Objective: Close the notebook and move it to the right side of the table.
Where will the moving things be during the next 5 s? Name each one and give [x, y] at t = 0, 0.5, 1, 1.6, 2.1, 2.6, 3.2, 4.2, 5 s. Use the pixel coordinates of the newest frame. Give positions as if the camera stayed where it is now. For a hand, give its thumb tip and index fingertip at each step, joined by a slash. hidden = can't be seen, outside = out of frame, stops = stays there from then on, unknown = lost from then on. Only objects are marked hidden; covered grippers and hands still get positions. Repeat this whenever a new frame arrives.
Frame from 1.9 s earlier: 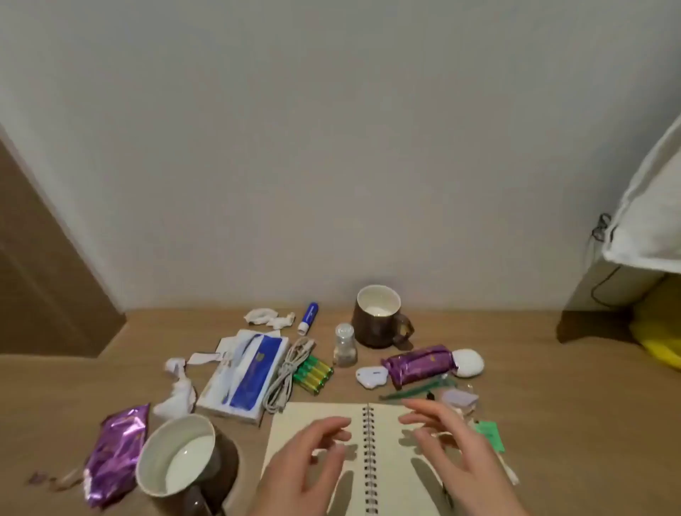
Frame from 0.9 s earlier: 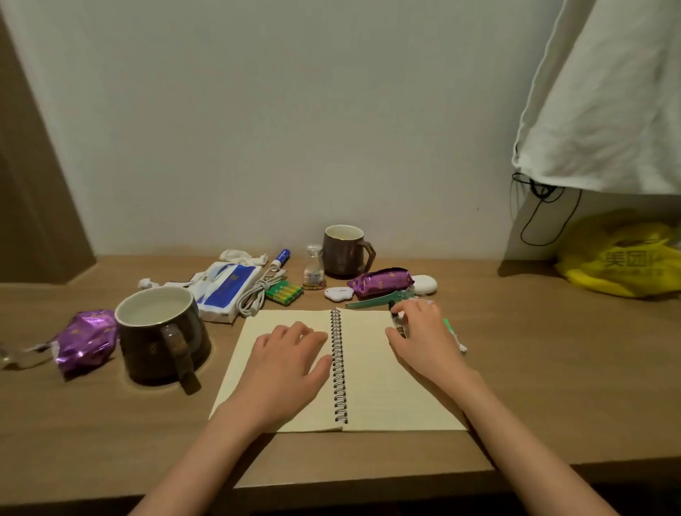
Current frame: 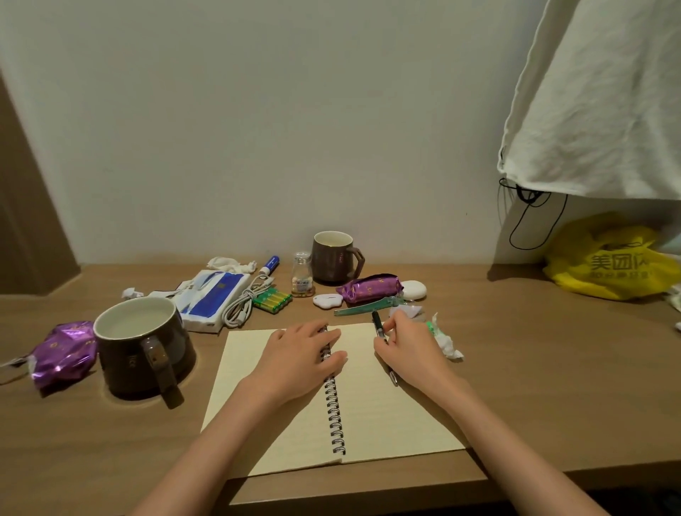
brown spiral notebook: [333, 392] [332, 393] [331, 394] [333, 399] [331, 406] [335, 387] [347, 392] [434, 323] [497, 322]
black pen: [384, 344] [361, 347] [360, 341] [362, 357] [362, 357] hidden hidden hidden hidden
left hand: [346, 349]/[342, 324] [343, 348]/[334, 321] [280, 407]/[266, 355] [256, 373]/[254, 340] [293, 361]/[264, 292] [399, 470]/[381, 374] [336, 368]/[321, 337] [387, 283]/[366, 247] [453, 344]/[449, 325]
right hand: [375, 336]/[381, 330] [353, 338]/[359, 330] [346, 340]/[357, 318] [352, 362]/[351, 336] [360, 341]/[356, 317] [384, 342]/[387, 320] [362, 363]/[370, 337] [470, 306]/[479, 275] [525, 309]/[526, 298]

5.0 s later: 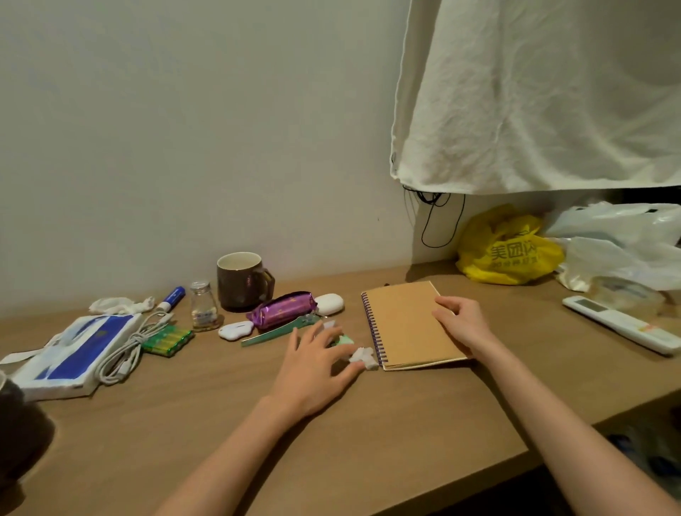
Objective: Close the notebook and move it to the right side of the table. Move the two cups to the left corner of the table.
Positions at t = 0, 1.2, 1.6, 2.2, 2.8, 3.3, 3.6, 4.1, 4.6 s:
brown spiral notebook: [413, 325] [416, 291] [418, 292] [378, 302] stops
dark brown mug: [18, 428] [18, 428] [18, 428] [18, 428] [1, 422] outside outside outside outside
left hand: [363, 359]/[361, 338] [347, 350]/[347, 330] [338, 348]/[345, 320] [61, 351]/[67, 306] outside outside outside outside outside
right hand: [434, 308]/[436, 296] [394, 310]/[394, 291] [392, 305]/[394, 290] [240, 325]/[226, 306] outside outside outside outside outside

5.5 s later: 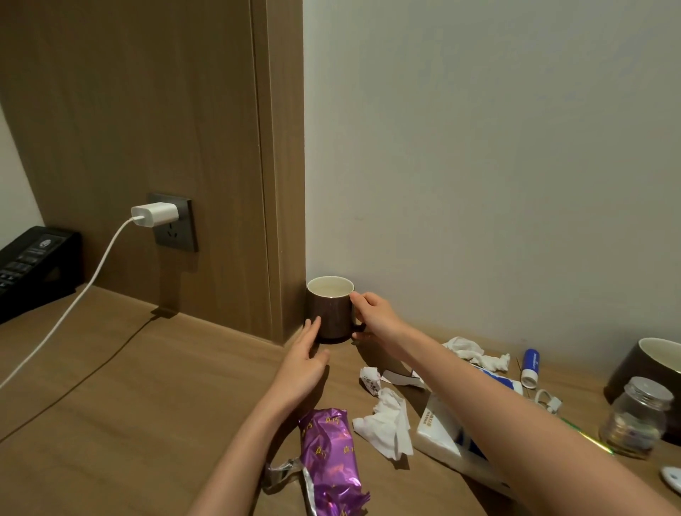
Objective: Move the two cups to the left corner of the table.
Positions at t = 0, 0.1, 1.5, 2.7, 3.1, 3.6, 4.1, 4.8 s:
dark brown mug: [654, 378] [654, 378] [654, 378] outside [533, 290] [332, 328] [310, 343] [301, 337]
left hand: [327, 349]/[319, 311] [326, 347]/[317, 310] outside/[652, 319] outside/[665, 242] [579, 306]/[501, 233] [350, 344]/[309, 287] [320, 349]/[287, 305] [312, 341]/[274, 301]
right hand: [352, 291]/[348, 307] [352, 290]/[347, 306] outside outside [613, 289]/[606, 280] [370, 329]/[372, 321] [338, 340]/[339, 329] [368, 313]/[358, 305]

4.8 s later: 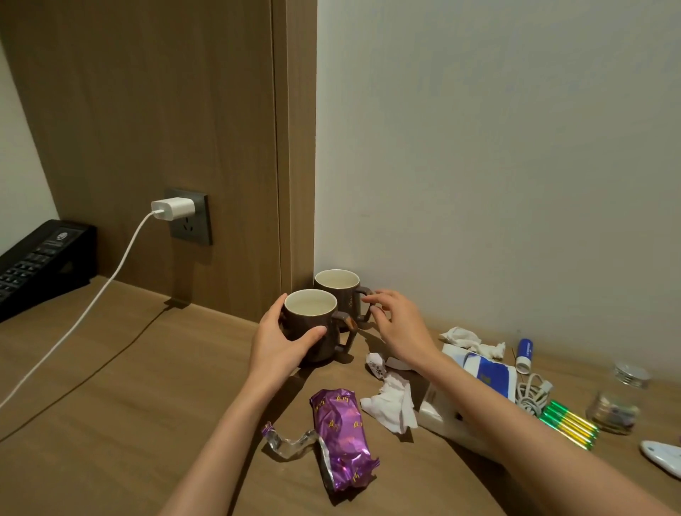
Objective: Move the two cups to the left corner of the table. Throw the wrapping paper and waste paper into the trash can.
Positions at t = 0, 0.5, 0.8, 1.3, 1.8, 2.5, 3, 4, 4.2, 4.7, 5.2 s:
purple foil wrapper: [343, 439] [343, 439] [343, 439] [343, 439] [343, 439] [344, 434] [329, 428] outside hidden outside outside
crumpled white tissue: [392, 404] [392, 404] [392, 404] [392, 404] [392, 404] [392, 404] [389, 404] outside outside outside outside
left hand: [322, 328]/[286, 291] [324, 328]/[286, 290] [324, 327]/[287, 291] [327, 327]/[284, 291] [355, 345]/[349, 311] [373, 447]/[351, 391] [346, 434]/[325, 378] outside unknown
right hand: [373, 303]/[364, 296] [374, 301]/[365, 297] [340, 310]/[340, 306] [342, 321]/[340, 299] [445, 362]/[433, 343] [490, 454]/[463, 416] [396, 410]/[386, 373] outside unknown

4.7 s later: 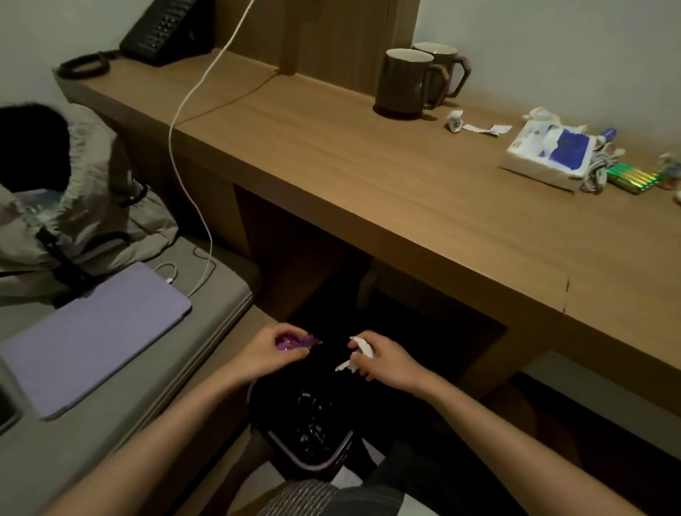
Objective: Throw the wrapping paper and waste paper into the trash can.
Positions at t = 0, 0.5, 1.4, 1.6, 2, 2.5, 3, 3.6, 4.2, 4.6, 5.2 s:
purple foil wrapper: [295, 343] [311, 392] [310, 402] stops
crumpled white tissue: [358, 352] [329, 380] hidden hidden hidden hidden hidden hidden hidden hidden hidden
small crumpled paper ball: [455, 121] [455, 121] [455, 121] [455, 121] [455, 121] [458, 129] [449, 124] [461, 113] [378, 141] [288, 274] hidden
white paper scrap with purple edge: [478, 130] [478, 130] [478, 130] [478, 130] [478, 130] [478, 130] [474, 126] [492, 83] [462, 120] [349, 316] [344, 374]
left hand: [307, 352]/[310, 339] [322, 370]/[316, 351] [455, 128]/[469, 95] [471, 105]/[473, 74] [477, 127]/[465, 95] [470, 128]/[470, 95] [456, 121]/[462, 88] [477, 105]/[475, 86] [405, 138]/[406, 114] [300, 279]/[307, 262] [318, 365]/[317, 363]
right hand: [352, 355]/[348, 348] [330, 372]/[339, 349] [552, 176]/[533, 141] [584, 135]/[567, 108] [552, 150]/[541, 126] [553, 127]/[538, 127] [480, 120]/[480, 114] [502, 83]/[497, 86] [473, 136]/[467, 119] [368, 310]/[357, 304] [360, 372]/[351, 371]

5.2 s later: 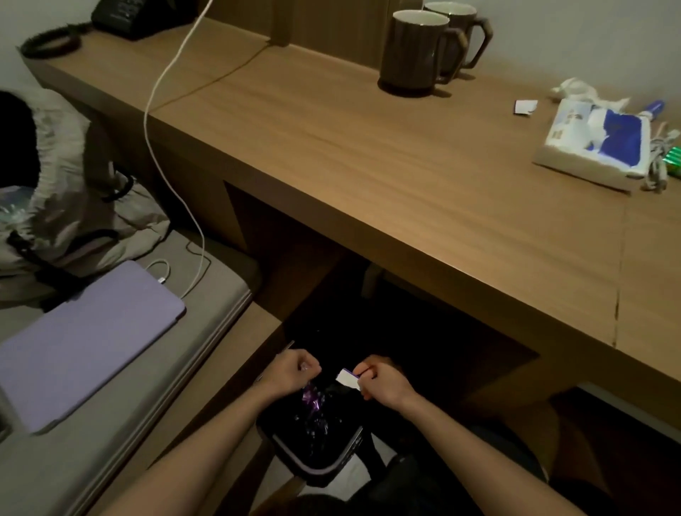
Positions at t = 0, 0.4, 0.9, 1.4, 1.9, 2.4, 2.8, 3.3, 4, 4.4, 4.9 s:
white paper scrap with purple edge: [348, 379] [337, 417] [337, 417] [337, 417] [337, 417] [337, 417] [337, 417] [337, 417] [337, 417] [337, 417] hidden
small square white paper scrap: [525, 107] [525, 107] [525, 107] [525, 107] [525, 107] [530, 110] [539, 98] [566, 36] [380, 236] [298, 349] [318, 382]
twisted white tissue: [586, 94] [586, 94] [586, 94] [586, 94] [586, 94] [581, 90] [584, 68] outside [496, 253] [356, 377] [348, 390]
left hand: [321, 369]/[320, 366] [322, 365]/[325, 345] [376, 255]/[402, 221] [548, 87]/[560, 61] [535, 107]/[524, 77] [545, 108]/[540, 76] [540, 92]/[544, 84] [555, 23]/[562, 14] [362, 210]/[384, 215] [284, 335]/[298, 335] [305, 372]/[312, 371]
right hand: [366, 376]/[355, 375] [358, 368]/[349, 356] [486, 265]/[459, 232] outside outside/[660, 41] [587, 98]/[576, 78] [593, 72]/[589, 68] outside [492, 248]/[480, 238] [350, 373]/[352, 372] [350, 388]/[353, 387]

